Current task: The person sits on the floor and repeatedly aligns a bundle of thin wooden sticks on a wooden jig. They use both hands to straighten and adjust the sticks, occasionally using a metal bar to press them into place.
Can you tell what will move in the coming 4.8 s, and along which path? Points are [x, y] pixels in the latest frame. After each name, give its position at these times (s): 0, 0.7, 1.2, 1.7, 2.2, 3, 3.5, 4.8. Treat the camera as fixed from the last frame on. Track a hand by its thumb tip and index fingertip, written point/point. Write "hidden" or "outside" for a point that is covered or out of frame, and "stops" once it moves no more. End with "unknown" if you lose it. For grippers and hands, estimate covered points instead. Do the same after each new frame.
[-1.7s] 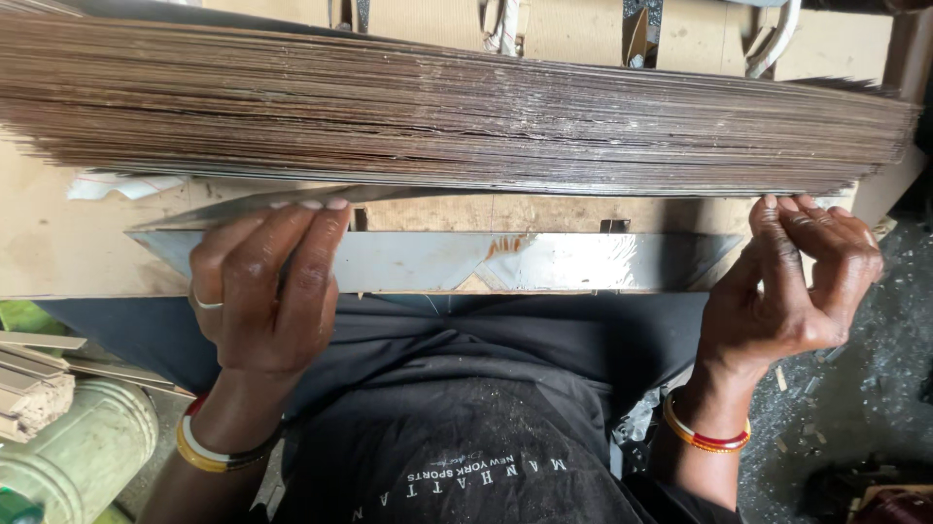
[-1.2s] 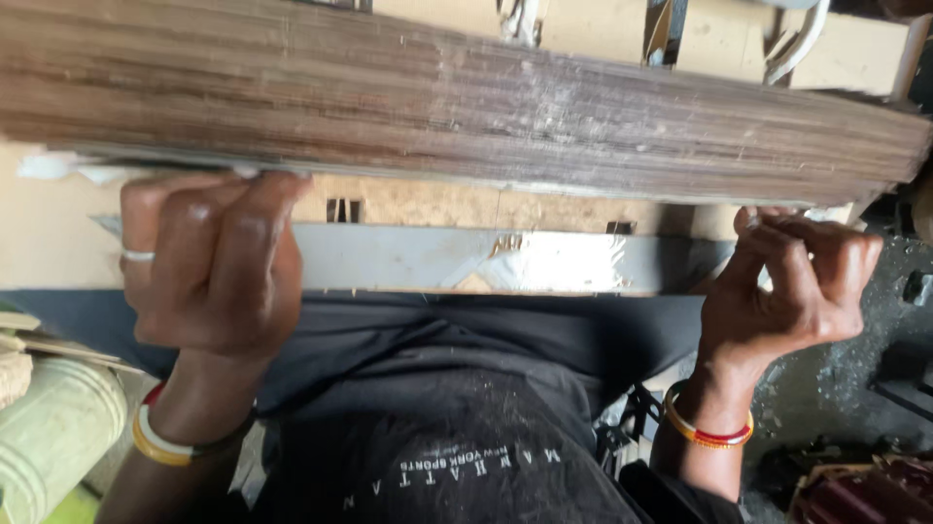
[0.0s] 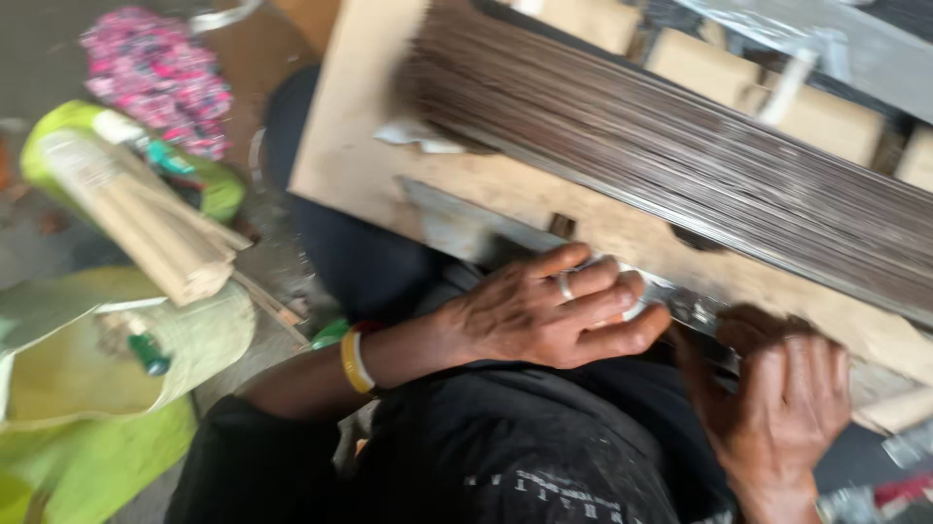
thin notched metal strip: [656, 295] [627, 225] [625, 238] [639, 224] [637, 220] [656, 248] [658, 258] [663, 236]
left hand: [624, 321]/[652, 303] [414, 124]/[415, 117] [426, 156]/[434, 134] [434, 124]/[427, 121] [410, 129]/[410, 122] [428, 146]/[405, 125] [437, 148]/[418, 129] [454, 150]/[433, 140]
right hand: [676, 323]/[732, 327] [725, 288]/[752, 300] [734, 305]/[747, 318] [744, 275]/[742, 295] [728, 267]/[751, 271] [777, 353]/[792, 365] [757, 359]/[758, 363] [774, 266]/[793, 294]

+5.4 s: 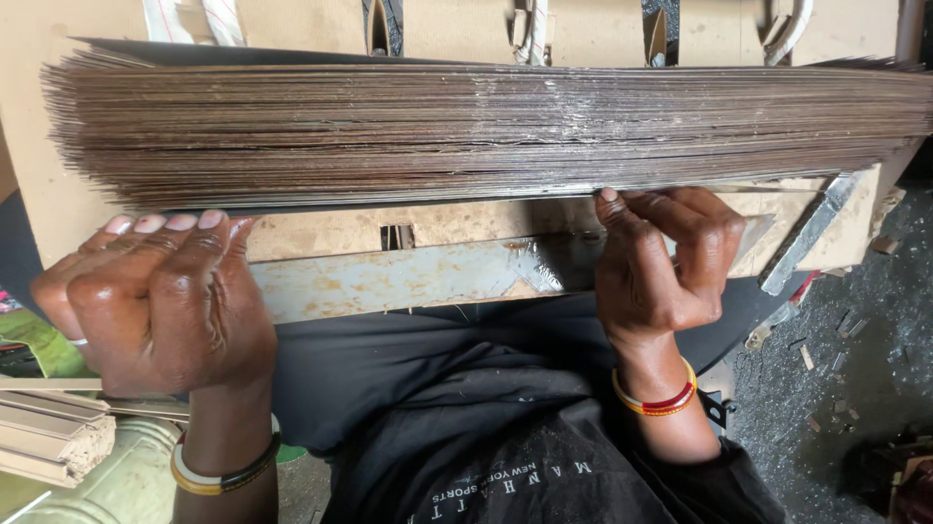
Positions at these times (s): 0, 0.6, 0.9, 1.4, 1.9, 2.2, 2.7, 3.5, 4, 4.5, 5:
thin notched metal strip: [488, 201] [489, 210] [486, 210] [493, 211] [494, 207] [526, 201] [501, 203] hidden hidden hidden hidden
left hand: [239, 234]/[223, 226] [262, 227]/[242, 226] [267, 230]/[248, 229] [250, 227]/[245, 231] [258, 236]/[249, 234] [256, 232]/[241, 247] [263, 248]/[247, 251] [502, 303]/[481, 229] [499, 301]/[481, 241] [503, 301]/[486, 237] [507, 294]/[489, 235]
right hand: [601, 190]/[613, 205] [613, 196]/[622, 208] [617, 238]/[631, 223] [630, 241]/[635, 241] [634, 229]/[639, 237] [687, 216]/[695, 221] [745, 208]/[749, 190] [530, 290]/[547, 227] [526, 287]/[547, 223] [537, 292]/[550, 227] [538, 289]/[549, 226]

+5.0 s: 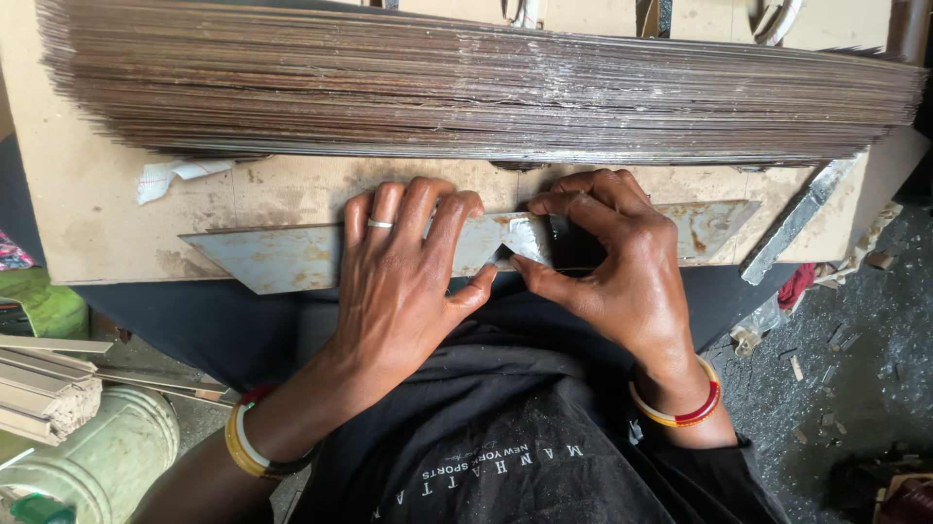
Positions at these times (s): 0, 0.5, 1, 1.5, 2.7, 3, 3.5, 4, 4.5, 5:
thin notched metal strip: [488, 242] [507, 243] [571, 194] [564, 207] [512, 172] [502, 168] [492, 176] hidden hidden hidden
thin notched metal strip: hidden hidden [479, 254] [479, 254] [479, 254] [479, 254] [479, 254] [478, 239] [494, 231] [501, 220]
left hand: [490, 270]/[475, 209] [441, 275]/[451, 253] [476, 232]/[485, 205] [490, 239]/[509, 209] [471, 189]/[478, 172] [321, 162]/[331, 163] [318, 166]/[316, 179] [486, 283]/[474, 196] [489, 277]/[477, 203] [388, 235]/[378, 211]
right hand: [520, 266]/[533, 203] [640, 260]/[639, 225] [854, 157]/[879, 175] [835, 172]/[847, 192] [839, 190]/[831, 182] [789, 197]/[773, 189] [769, 204]/[757, 199] [541, 264]/[568, 203] [532, 246]/[560, 195] [575, 224]/[583, 217]

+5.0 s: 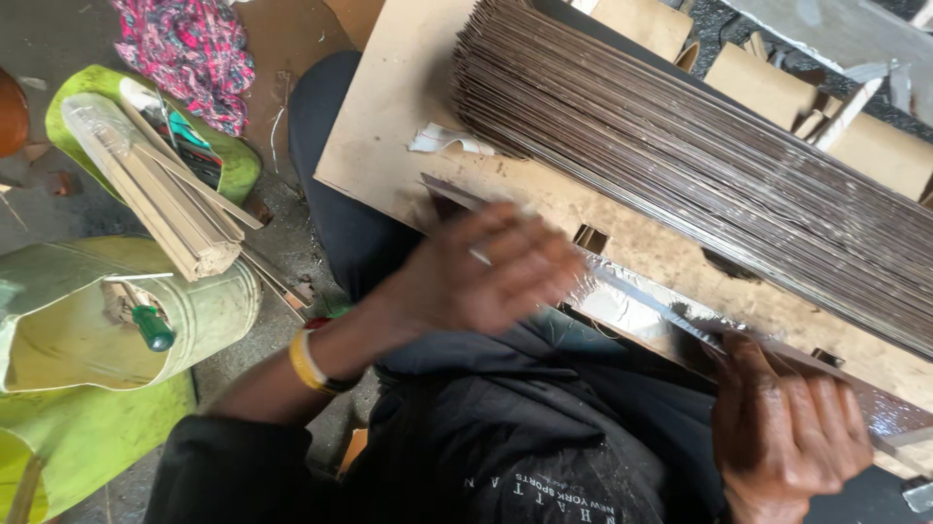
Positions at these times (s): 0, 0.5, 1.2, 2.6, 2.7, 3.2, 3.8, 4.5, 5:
thin notched metal strip: [656, 306] [664, 257] [686, 247] [658, 257] [656, 260] [646, 267] hidden hidden hidden
thin notched metal strip: hidden [659, 318] [659, 318] [659, 318] [659, 318] [659, 318] [648, 322] [664, 330] [754, 358]
left hand: [572, 275]/[585, 255] [458, 127]/[474, 107] [429, 109]/[448, 111] [457, 155]/[467, 162] [465, 162]/[475, 167] [477, 177]/[483, 183] [621, 352]/[652, 274] [597, 348]/[610, 308] [630, 325]/[653, 306]
right hand: [735, 349]/[747, 347] [754, 327]/[769, 313] [785, 321]/[796, 325] [810, 325]/[824, 333] [814, 328]/[826, 339] [818, 329]/[822, 353] [660, 361]/[717, 312] [666, 358]/[712, 342] outside

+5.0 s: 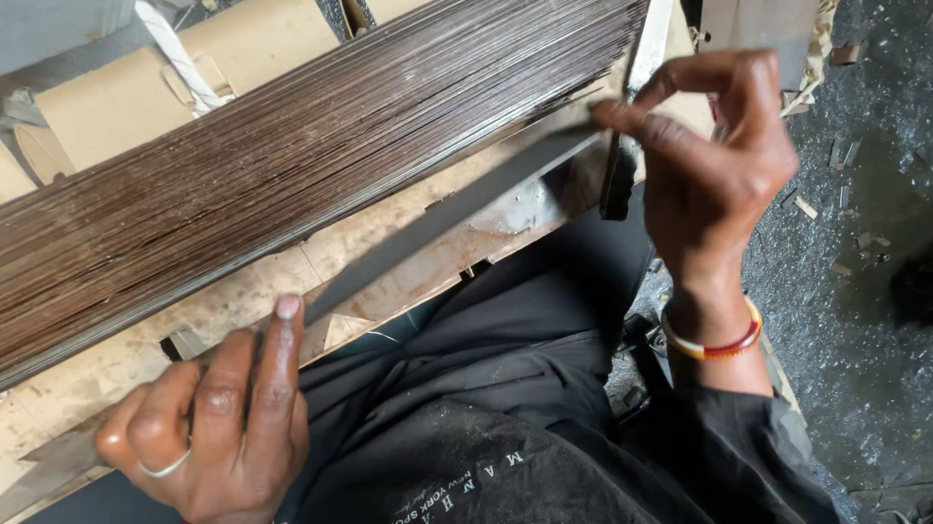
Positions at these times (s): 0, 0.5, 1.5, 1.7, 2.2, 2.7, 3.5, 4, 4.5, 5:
thin notched metal strip: [350, 279] [339, 231] [314, 223] [290, 225] [294, 227] [281, 242] [281, 235] [281, 242] [271, 252] hidden
left hand: [288, 340]/[283, 308] [290, 270]/[287, 232] [268, 243]/[282, 258] [255, 250]/[262, 260] [258, 251]/[265, 269] [201, 274]/[194, 276] [126, 343]/[118, 330] [119, 366]/[100, 340] [122, 352]/[100, 333] [284, 329]/[235, 310]
right hand: [603, 114]/[612, 99] [657, 45]/[660, 69] [681, 42]/[659, 58] [643, 55]/[632, 67] [602, 78]/[607, 93] [615, 83]/[602, 94] [569, 92]/[563, 99] [541, 117]/[537, 127] [546, 114]/[546, 130] [479, 173]/[484, 175]

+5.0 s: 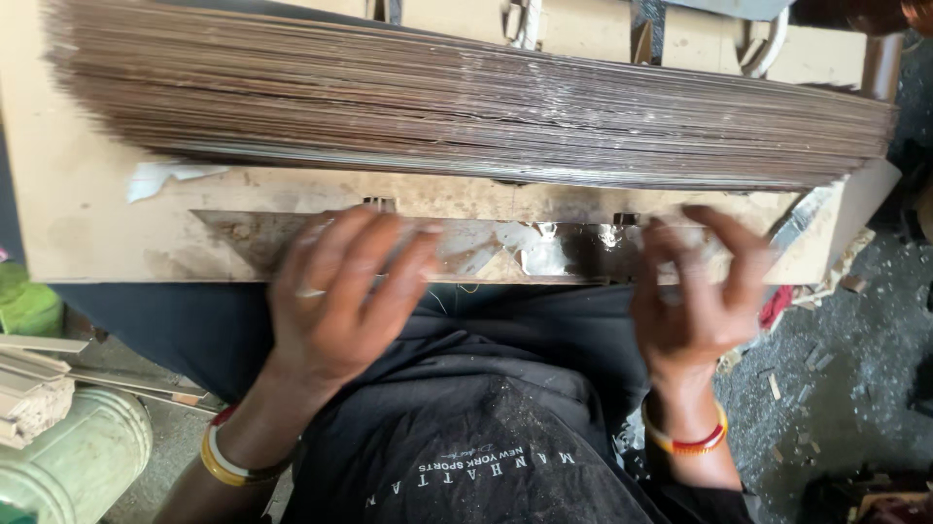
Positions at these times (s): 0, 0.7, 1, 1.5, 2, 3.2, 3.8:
thin notched metal strip: [474, 246] [467, 240] [480, 217] [481, 213] [490, 203] [463, 175] [457, 175]
left hand: [430, 254]/[435, 217] [321, 215]/[318, 195] [237, 224]/[162, 206] [356, 196]/[306, 148] [357, 204]/[303, 137] [193, 174]/[175, 158] [210, 199]/[175, 156]
right hand: [649, 220]/[659, 224] [582, 247]/[592, 239] [592, 230]/[598, 228] [683, 210]/[689, 217] [698, 226]/[679, 201] [608, 229]/[603, 217] [563, 207]/[570, 190]

